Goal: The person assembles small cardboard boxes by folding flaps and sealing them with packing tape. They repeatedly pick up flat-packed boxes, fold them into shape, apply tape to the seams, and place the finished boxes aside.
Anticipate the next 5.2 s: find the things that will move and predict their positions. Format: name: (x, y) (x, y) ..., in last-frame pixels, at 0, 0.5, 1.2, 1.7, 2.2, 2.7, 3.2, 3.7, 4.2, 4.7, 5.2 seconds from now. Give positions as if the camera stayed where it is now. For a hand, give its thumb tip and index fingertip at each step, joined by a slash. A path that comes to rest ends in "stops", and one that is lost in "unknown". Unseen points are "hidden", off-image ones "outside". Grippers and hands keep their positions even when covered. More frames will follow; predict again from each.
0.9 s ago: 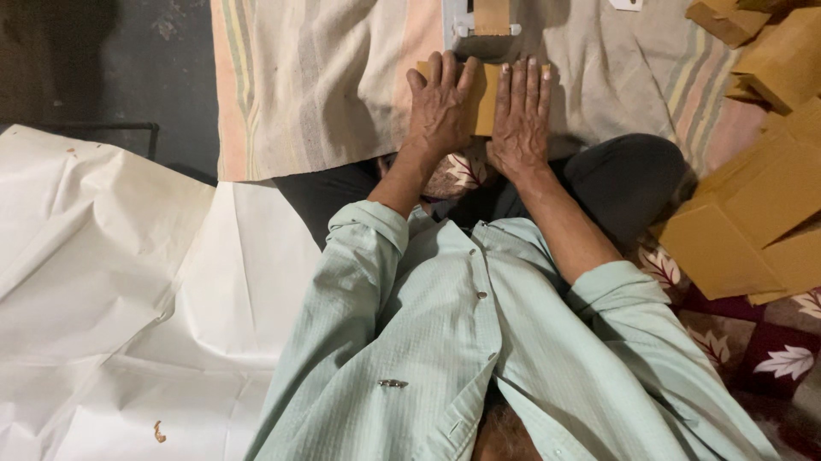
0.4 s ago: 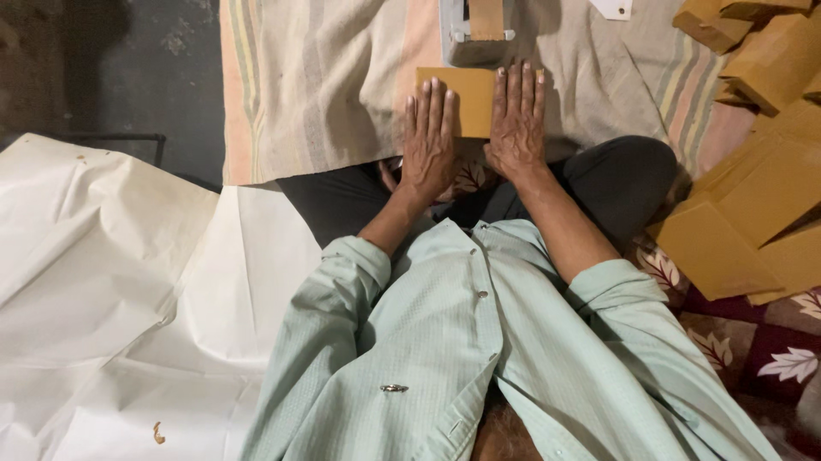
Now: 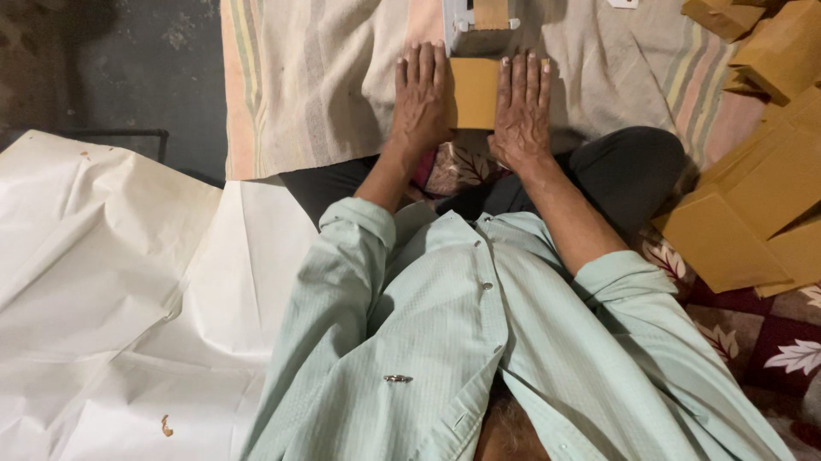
small brown cardboard box: (476, 93) (483, 93) (479, 96) (480, 93) (480, 95) (482, 93) (480, 153) (591, 70) (600, 48) outside hidden
left hand: (453, 133)/(436, 51) (454, 125)/(442, 52) (454, 114)/(443, 50) (452, 113)/(443, 51) (447, 119)/(442, 53) (449, 110)/(443, 51) (450, 149)/(447, 103) (443, 176)/(432, 141) (445, 164)/(439, 130) (439, 118)/(433, 71) (464, 58)/(435, 9)
right hand: (495, 133)/(508, 63) (491, 136)/(509, 62) (486, 139)/(509, 62) (495, 149)/(513, 84) (477, 125)/(517, 66) (489, 145)/(520, 98) (525, 170)/(521, 172) (664, 76)/(652, 82) (665, 75)/(650, 79) outside (595, 13)/outside

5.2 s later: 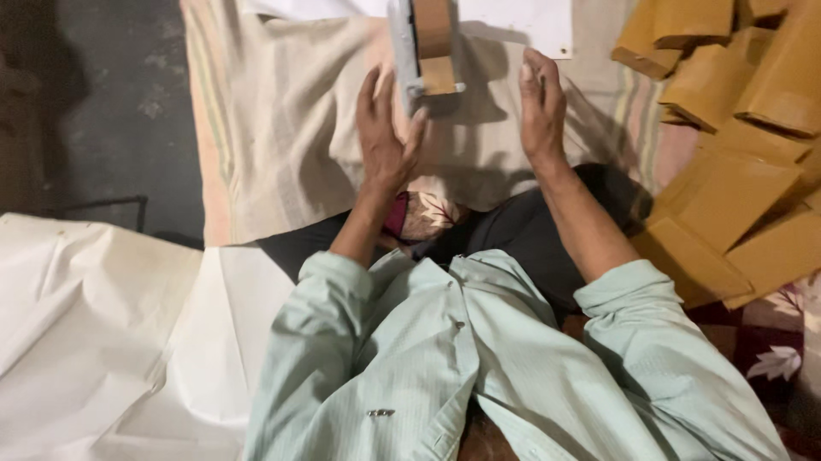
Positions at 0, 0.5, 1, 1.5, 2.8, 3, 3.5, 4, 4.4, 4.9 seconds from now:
left hand: (419, 112)/(388, 74) (412, 54)/(392, 30) (419, 67)/(395, 40) (400, 70)/(393, 40) (406, 124)/(392, 79) (407, 129)/(391, 78) (414, 131)/(396, 79) (416, 127)/(397, 80) (415, 124)/(398, 82) (421, 129)/(399, 84)
right hand: (528, 67)/(527, 47) (463, 49)/(464, 23) (446, 50)/(457, 29) (478, 70)/(466, 43) (464, 122)/(464, 85) (462, 125)/(465, 83) (458, 129)/(466, 85) (460, 134)/(467, 88) (457, 136)/(467, 89) (456, 141)/(467, 91)

